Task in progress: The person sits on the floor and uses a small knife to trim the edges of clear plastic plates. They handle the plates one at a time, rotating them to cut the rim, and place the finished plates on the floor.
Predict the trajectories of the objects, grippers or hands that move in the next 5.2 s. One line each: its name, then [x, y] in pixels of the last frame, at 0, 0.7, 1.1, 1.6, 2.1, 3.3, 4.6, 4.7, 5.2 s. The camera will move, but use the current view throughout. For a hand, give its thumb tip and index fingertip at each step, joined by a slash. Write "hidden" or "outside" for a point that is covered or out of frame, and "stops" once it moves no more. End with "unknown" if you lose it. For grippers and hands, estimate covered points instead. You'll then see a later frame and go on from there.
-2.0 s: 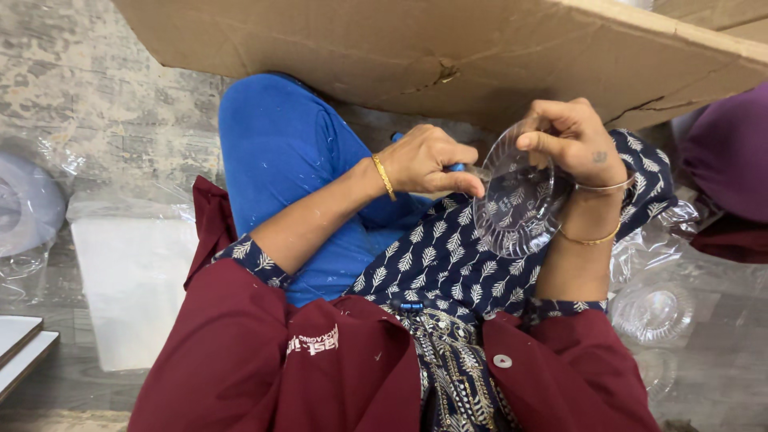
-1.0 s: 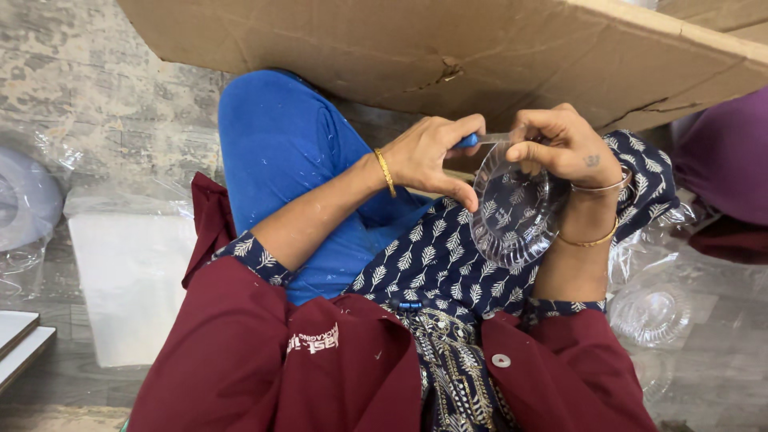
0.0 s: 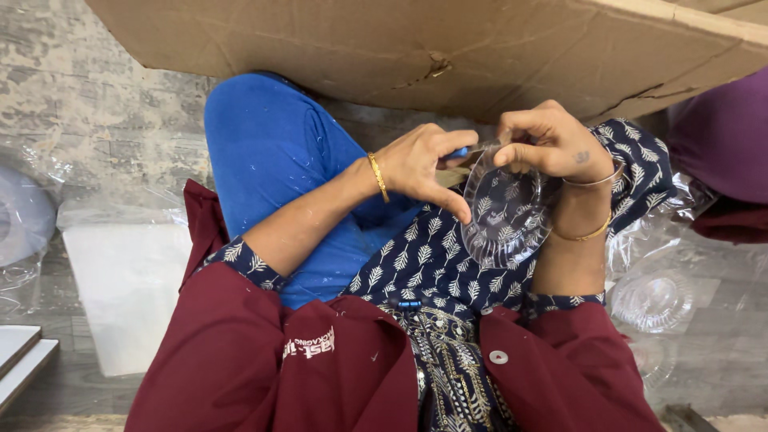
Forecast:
small blue-handled knife: [463, 151] [464, 147] [453, 176] [463, 145] [459, 138] [451, 169] [386, 81] [388, 82] [393, 85]
clear plastic plate: [506, 204] [508, 203] [513, 196] [505, 204] [509, 199] [513, 192] [475, 94] [475, 106] [529, 80]
left hand: [461, 223]/[451, 160] [465, 217]/[453, 156] [467, 211]/[454, 179] [460, 216]/[453, 153] [465, 208]/[449, 152] [471, 198]/[442, 173] [418, 73]/[415, 44] [420, 72]/[419, 51] [427, 76]/[428, 70]
right hand: [494, 157]/[508, 155] [497, 155]/[510, 155] [503, 150]/[513, 151] [490, 160]/[509, 158] [498, 152]/[511, 154] [504, 146]/[514, 150] [523, 99]/[527, 72] [521, 104]/[522, 77] [621, 63]/[626, 50]

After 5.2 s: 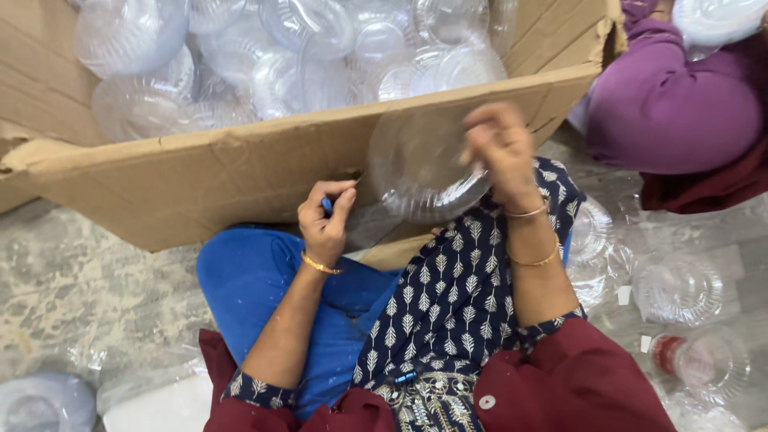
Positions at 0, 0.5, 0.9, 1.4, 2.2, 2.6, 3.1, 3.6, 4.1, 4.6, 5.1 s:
small blue-handled knife: [326, 205] [333, 204] [337, 204] [351, 208] [362, 207] [361, 212] [358, 208] [366, 196] [355, 181] [340, 184] [311, 202]
clear plastic plate: [430, 162] [606, 168] [568, 185] [574, 179] [547, 184] stops
clear plastic plate: hidden hidden hidden hidden hidden hidden hidden hidden [310, 9] [424, 2] [411, 170]
clear plastic bag: [600, 274] [600, 274] [600, 274] [600, 274] [600, 274] [632, 300] [719, 343] stops
left hand: [349, 189]/[349, 186] [353, 190]/[352, 186] [359, 190]/[357, 188] [371, 196]/[367, 195] [380, 198]/[376, 196] [381, 200]/[376, 199] [376, 195]/[374, 191] [376, 190]/[375, 182] [368, 174]/[364, 173] [354, 173]/[351, 170] [332, 203]/[323, 171]
right hand: [480, 131]/[480, 122] [629, 183]/[630, 186] [582, 193]/[593, 194] [582, 189]/[598, 182] [534, 214]/[549, 192] [557, 231]/[588, 210] [606, 165]/[613, 155] [368, 53]/[350, 18] outside outside [433, 123]/[435, 101]

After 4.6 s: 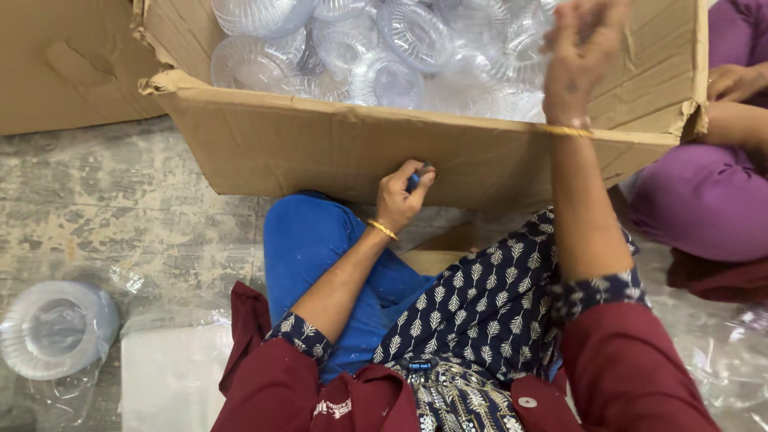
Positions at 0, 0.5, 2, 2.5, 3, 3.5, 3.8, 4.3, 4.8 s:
small blue-handled knife: [415, 179] [393, 187] [384, 188] [376, 194] [352, 198] stops
clear plastic plate: [540, 42] [483, 184] [443, 198] [440, 200] [664, 323] [690, 400] [692, 375] [682, 376] [682, 376]
clear plastic bag: [745, 402] [745, 402] [745, 402] [745, 402] [745, 402] [745, 402] [745, 402] [741, 412] outside
left hand: [432, 173]/[428, 169] [412, 192]/[410, 162] [408, 180]/[409, 153] [398, 186]/[397, 157] [376, 187]/[368, 173] [381, 187]/[374, 179] [381, 187]/[377, 180] stops
right hand: [560, 4]/[576, 12] [522, 146]/[529, 127] [470, 175]/[464, 155] [481, 168]/[477, 155] [713, 320]/[722, 317] [729, 411]/[717, 396] [685, 376]/[714, 405] outside outside

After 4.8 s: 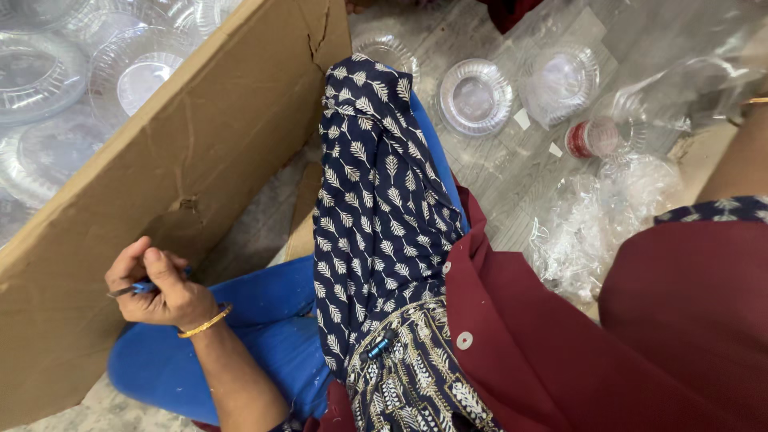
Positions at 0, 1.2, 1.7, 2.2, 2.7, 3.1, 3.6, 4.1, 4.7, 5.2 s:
small blue-handled knife: [142, 287] [158, 264] [146, 244] [134, 253] [123, 280] [192, 324] [143, 402] [141, 427] [220, 323] [206, 305]
clear plastic plate: hidden hidden hidden outside [245, 166] [262, 247] [281, 179] [296, 130] [316, 117] [276, 197]
clear plastic plate: hidden hidden hidden outside [212, 200] [225, 298] [133, 334] [120, 346] [277, 313] [235, 352]
clear plastic plate: hidden hidden hidden outside [236, 178] [252, 266] [158, 303] [139, 324] [285, 296] [223, 290]
left hand: [147, 251]/[141, 246] [157, 231]/[151, 225] [146, 217]/[139, 211] [129, 224]/[126, 217] [143, 260]/[121, 240] [198, 295]/[187, 279] [134, 367]/[114, 358] [123, 397]/[103, 390] [237, 301]/[230, 287] [222, 283]/[186, 263]
right hand: [704, 68]/[702, 59] outside [129, 53]/[79, 12] outside [247, 127]/[251, 111] [282, 164]/[267, 162] [310, 125]/[309, 108] [343, 85]/[353, 72] [359, 71]/[366, 58] [311, 150]/[311, 130]

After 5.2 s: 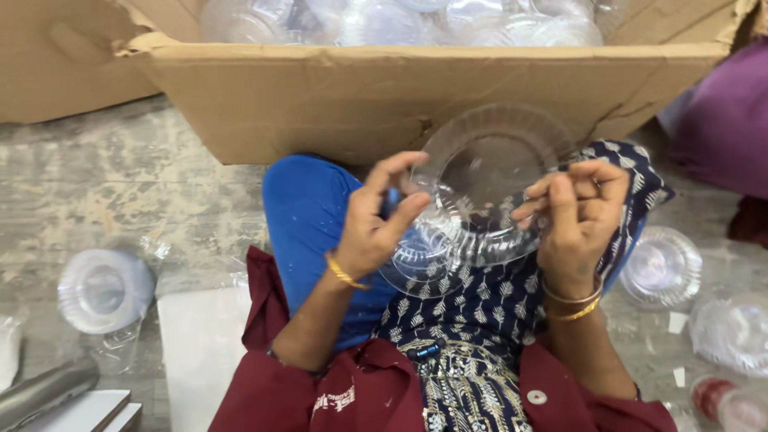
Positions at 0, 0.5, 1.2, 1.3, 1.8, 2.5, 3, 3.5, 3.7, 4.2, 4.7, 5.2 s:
small blue-handled knife: [391, 199] [397, 210] [394, 208] [402, 200] [411, 215] [382, 206] [385, 227] [408, 232] [419, 235] [448, 284] [440, 296] [432, 314]
clear plastic plate: [494, 184] [473, 225] [459, 227] [459, 227] [458, 227] [463, 222] [475, 233] [469, 294] [474, 296] [472, 316] [466, 323] [466, 331]
left hand: [416, 198]/[413, 163] [428, 191]/[427, 169] [422, 185]/[420, 170] [426, 187]/[422, 168] [416, 190]/[425, 164] [423, 193]/[415, 168] [411, 215]/[427, 203] [436, 244]/[438, 215] [420, 243]/[431, 223] [462, 363]/[453, 286] [439, 384]/[438, 293] [442, 384]/[427, 317]
right hand: [560, 181]/[578, 169] [513, 201]/[516, 191] [501, 206]/[506, 195] [501, 206]/[505, 195] [498, 208]/[500, 199] [505, 201]/[509, 190] [545, 199]/[470, 188] [469, 210]/[469, 245] [492, 214]/[494, 253] [481, 238]/[481, 275] [474, 250]/[487, 285] [475, 254]/[487, 289]

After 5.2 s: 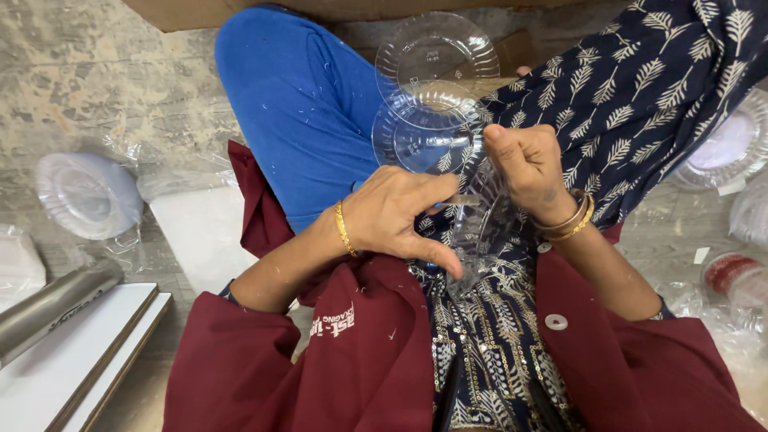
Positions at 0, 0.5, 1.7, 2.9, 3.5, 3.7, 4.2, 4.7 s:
small blue-handled knife: [442, 203] [452, 173] [450, 188] [460, 179] [448, 223] [449, 192] [446, 227] [451, 195]
clear plastic plate: [480, 218] [482, 214] [488, 210] [485, 212] [488, 206] [489, 207] [488, 204] [481, 209]
left hand: [451, 276]/[436, 207] [447, 277]/[457, 176] [460, 276]/[456, 193] [459, 269]/[460, 183] [470, 264]/[454, 214] [469, 264]/[456, 195] [468, 271]/[449, 218] [459, 276]/[447, 196]
right hand: [498, 127]/[509, 170] [503, 123]/[509, 169] [514, 123]/[518, 171] [511, 121]/[513, 168] [517, 120]/[516, 166] [519, 119]/[518, 168] [519, 118]/[518, 165] [512, 122]/[512, 168]

